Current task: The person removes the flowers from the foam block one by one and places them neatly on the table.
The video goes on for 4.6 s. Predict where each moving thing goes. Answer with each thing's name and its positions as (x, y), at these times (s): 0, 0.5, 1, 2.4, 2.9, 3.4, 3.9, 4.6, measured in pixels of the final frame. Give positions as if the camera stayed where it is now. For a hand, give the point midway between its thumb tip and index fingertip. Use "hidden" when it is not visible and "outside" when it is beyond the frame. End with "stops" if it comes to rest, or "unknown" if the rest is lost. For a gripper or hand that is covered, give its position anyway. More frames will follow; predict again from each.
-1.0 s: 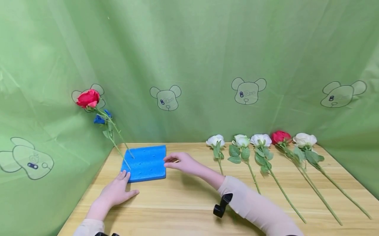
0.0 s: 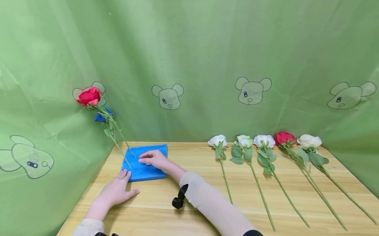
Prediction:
blue artificial rose: (110, 132) (110, 132) (110, 132) (106, 133) (119, 129) (140, 124) (151, 124) (163, 132)
right hand: (149, 158) (141, 158) (137, 159) (136, 161) (138, 158) (143, 155) (149, 158) (157, 166)

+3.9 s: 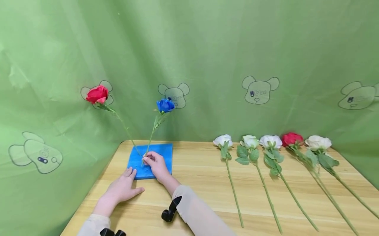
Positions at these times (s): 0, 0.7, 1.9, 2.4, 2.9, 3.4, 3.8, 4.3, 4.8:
blue artificial rose: (156, 123) (168, 131) (198, 147) (205, 153) (205, 155) stops
right hand: (154, 156) (162, 165) (199, 182) (206, 183) (210, 179) (215, 178) (218, 175) (207, 167) (187, 161)

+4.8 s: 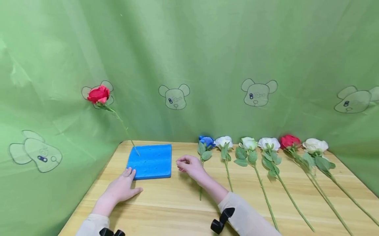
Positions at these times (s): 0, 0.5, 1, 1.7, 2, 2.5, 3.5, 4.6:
red artificial rose: (115, 114) (115, 114) (115, 114) (115, 114) (115, 114) (116, 114) (137, 116) (163, 118)
right hand: (186, 162) (168, 160) (156, 159) (150, 153) (147, 150) (145, 150) (148, 150) (152, 150)

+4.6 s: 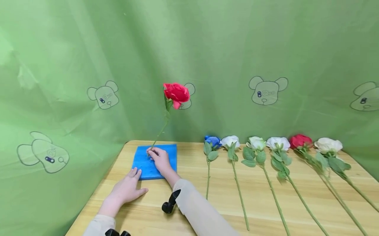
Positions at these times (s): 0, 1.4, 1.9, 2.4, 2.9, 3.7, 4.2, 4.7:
red artificial rose: (168, 117) (182, 125) (189, 132) (196, 145) (194, 161) (195, 169) stops
right hand: (158, 150) (167, 167) (173, 179) (181, 192) (187, 205) (195, 204) (196, 202) (202, 205)

